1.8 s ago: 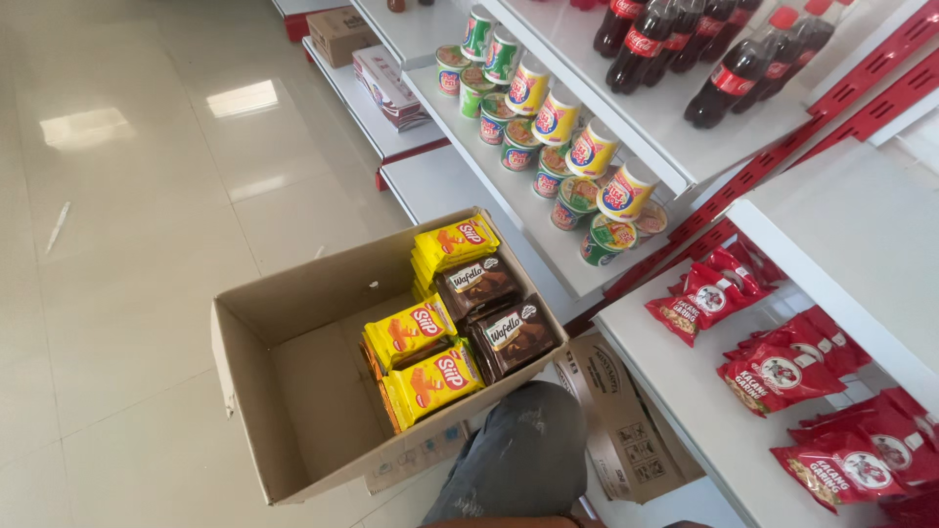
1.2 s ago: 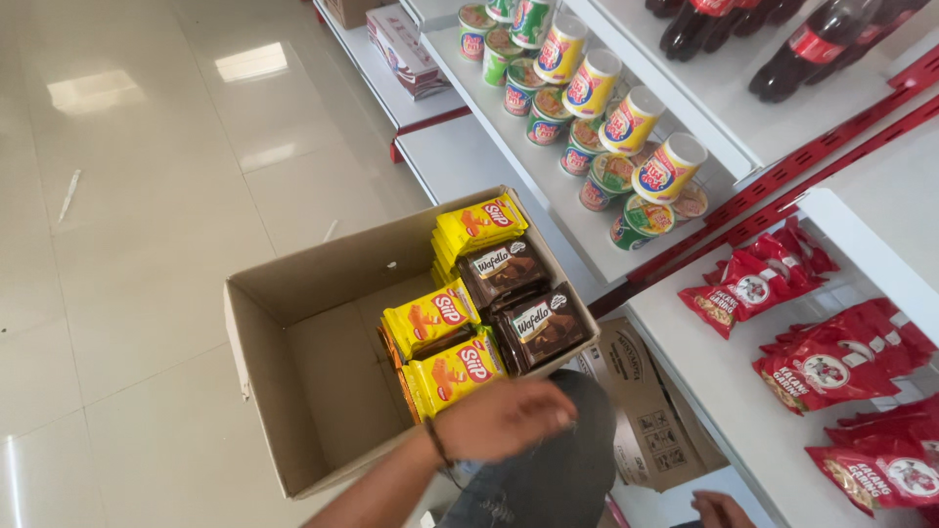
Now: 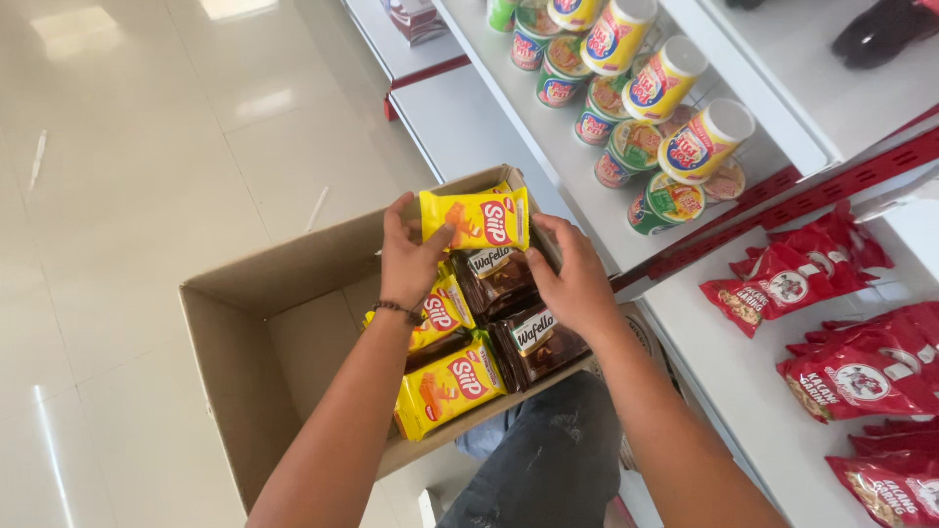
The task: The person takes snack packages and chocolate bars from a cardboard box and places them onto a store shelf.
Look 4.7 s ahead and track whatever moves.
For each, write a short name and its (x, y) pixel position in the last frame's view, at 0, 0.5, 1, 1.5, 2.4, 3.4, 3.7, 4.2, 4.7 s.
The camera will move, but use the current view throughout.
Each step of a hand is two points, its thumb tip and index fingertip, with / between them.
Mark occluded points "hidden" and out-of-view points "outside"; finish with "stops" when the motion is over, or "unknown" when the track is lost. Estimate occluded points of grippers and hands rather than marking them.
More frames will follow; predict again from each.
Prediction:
yellow Siip snack pack: (475, 220) (687, 240) outside outside outside outside stops
yellow Siip snack pack: hidden (449, 208) (449, 208) (449, 208) (449, 208) (470, 218) (477, 218) (468, 218) (585, 189)
left hand: (451, 226)/(409, 201) (628, 258)/(608, 212) outside outside outside (446, 234)/(420, 236) (458, 220)/(424, 234) (449, 224)/(428, 220) (571, 243)/(541, 209)
right hand: (529, 252)/(534, 219) (780, 269)/(783, 231) outside outside outside (723, 306)/(714, 296) (537, 297)/(530, 291) (517, 290)/(515, 285) (592, 255)/(614, 227)

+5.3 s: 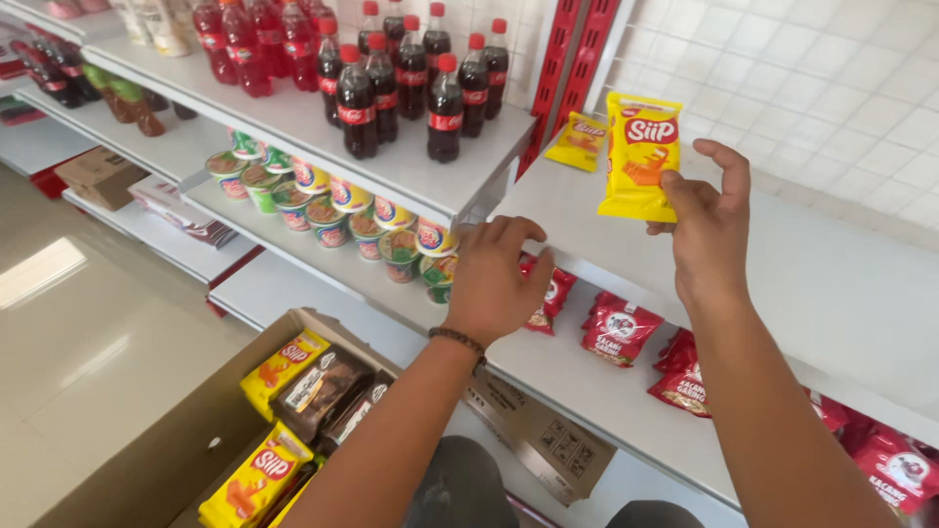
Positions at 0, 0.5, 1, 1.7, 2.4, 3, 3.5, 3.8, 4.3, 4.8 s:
yellow Siip snack pack: (641, 158) (632, 167) (621, 154) stops
yellow Siip snack pack: (283, 370) (283, 370) (283, 370) (283, 370) (283, 370) (297, 360) (303, 363) (292, 369) (313, 326) (449, 244)
left hand: (545, 254)/(540, 242) (598, 230)/(583, 222) (599, 227)/(583, 221) (601, 230)/(585, 221) (589, 234)/(583, 217) (250, 372)/(240, 384) (269, 377)/(249, 390) (247, 378)/(244, 386) (267, 369)/(240, 355) (415, 294)/(400, 283)
right hand: (666, 173)/(693, 145) (643, 173)/(643, 163) (637, 172)/(630, 158) (634, 171)/(637, 151) (596, 199)/(584, 186) (351, 433)/(338, 426) (332, 445)/(322, 433) (334, 444)/(325, 432) (339, 373)/(341, 351) (451, 287)/(472, 254)

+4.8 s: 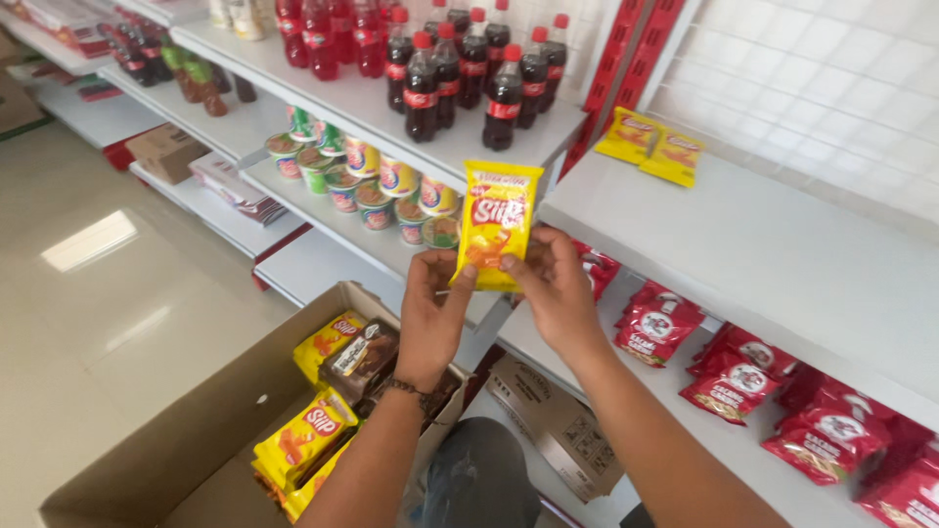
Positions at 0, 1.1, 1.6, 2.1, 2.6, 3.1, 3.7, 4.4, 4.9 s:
yellow Siip snack pack: (496, 226) (599, 184) (598, 182) (614, 180) stops
yellow Siip snack pack: (329, 342) (329, 342) (329, 342) (329, 342) (329, 342) (332, 346) (300, 355) (447, 252) (679, 113)
left hand: (469, 263)/(454, 253) (594, 195)/(577, 180) (586, 186)/(572, 180) (499, 227)/(508, 210) (300, 349)/(291, 363) (314, 354)/(307, 365) (281, 367)/(265, 373) (442, 287)/(415, 273) (629, 179)/(626, 173)
right hand: (503, 259)/(523, 232) (625, 198)/(622, 187) (615, 193)/(624, 183) (634, 196)/(638, 179) (452, 331)/(441, 321) (379, 390)/(375, 372) (377, 388)/(374, 372) (454, 281)/(476, 275) (693, 112)/(706, 106)

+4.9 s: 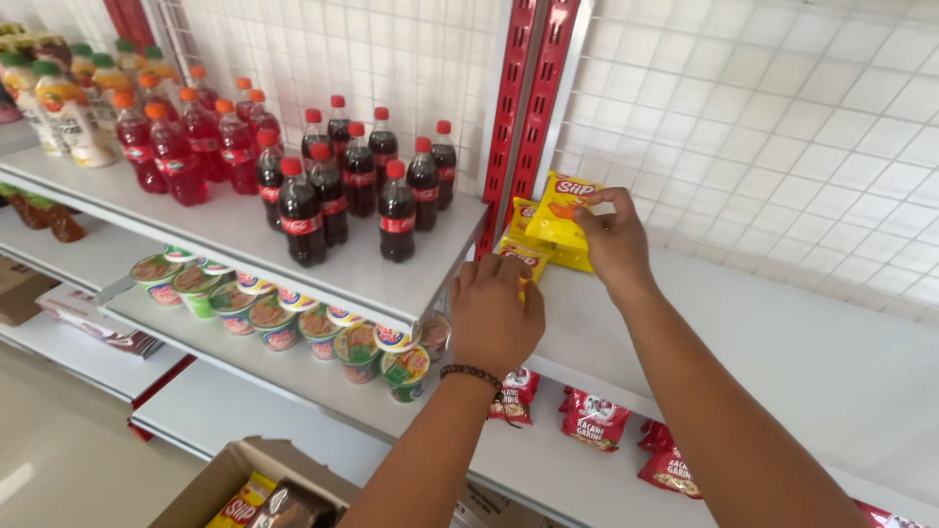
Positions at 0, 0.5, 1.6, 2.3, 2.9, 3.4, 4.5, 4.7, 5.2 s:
yellow Siip snack pack: (563, 210) (537, 213) (536, 223) stops
yellow Siip snack pack: (242, 505) (242, 505) (242, 505) (242, 505) (224, 515) outside (499, 328) (611, 248) (597, 227)
left hand: (529, 289)/(524, 282) (546, 293)/(514, 262) (548, 289)/(514, 262) (258, 467)/(250, 455) outside outside (498, 414)/(468, 378) (555, 350)/(547, 340) (616, 348)/(601, 341)
right hand: (576, 212)/(586, 205) (545, 217)/(548, 213) (571, 211)/(570, 214) (410, 449)/(396, 438) outside outside (523, 368)/(543, 330) (636, 274)/(646, 257) (612, 243)/(621, 236)

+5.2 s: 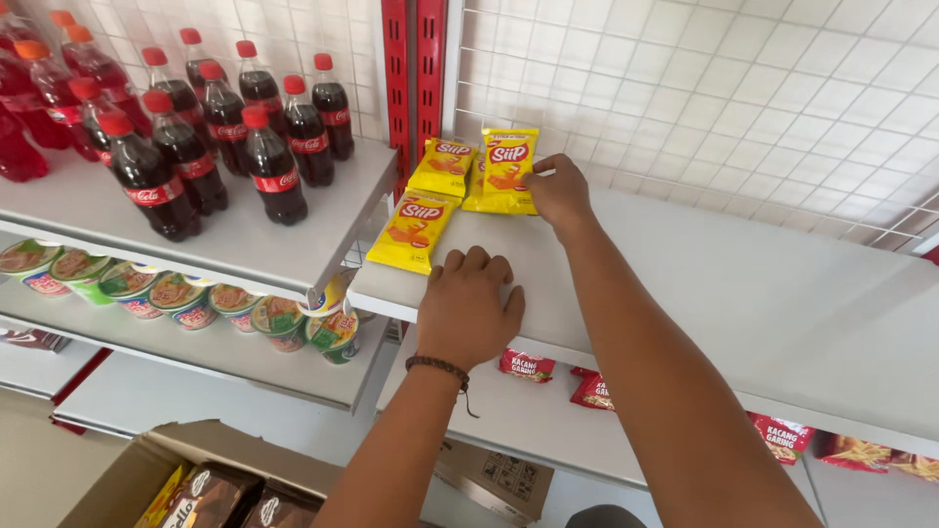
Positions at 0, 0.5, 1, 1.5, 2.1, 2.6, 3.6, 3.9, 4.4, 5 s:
yellow Siip snack pack: (508, 164) (497, 175) (499, 175) (491, 172) stops
yellow Siip snack pack: outside outside outside outside outside outside (212, 454) (361, 310) (480, 252) (472, 246)
left hand: (516, 291)/(505, 285) (520, 287)/(506, 283) (519, 290)/(508, 287) (419, 365)/(421, 358) outside outside (160, 511)/(145, 497) (316, 354)/(312, 338) (471, 324)/(455, 292) (473, 319)/(452, 287)
right hand: (521, 180)/(531, 172) (509, 178)/(526, 176) (515, 184)/(526, 184) (488, 295)/(488, 295) outside outside (262, 495)/(278, 454) (377, 351)/(401, 322) (491, 259)/(505, 250) (491, 260)/(496, 250)

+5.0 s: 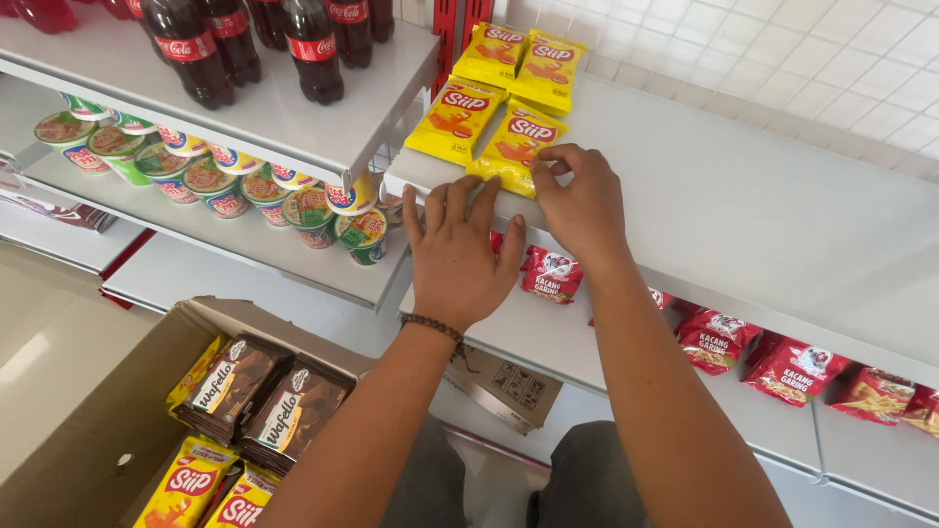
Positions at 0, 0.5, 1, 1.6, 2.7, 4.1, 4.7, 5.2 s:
yellow Siip snack pack: (244, 505) (244, 505) (244, 505) outside (340, 316) (459, 96) (399, 131) hidden
left hand: (516, 218)/(496, 186) (425, 345)/(445, 310) (161, 520)/(151, 527) outside (311, 342)/(297, 329) (407, 124)/(402, 97) (175, 450)/(175, 443) outside
right hand: (539, 161)/(545, 153) (561, 159)/(561, 151) (351, 328)/(347, 318) (241, 526)/(223, 510) (362, 329)/(395, 255) (507, 76)/(510, 77) (316, 367)/(299, 361) (252, 499)/(232, 490)

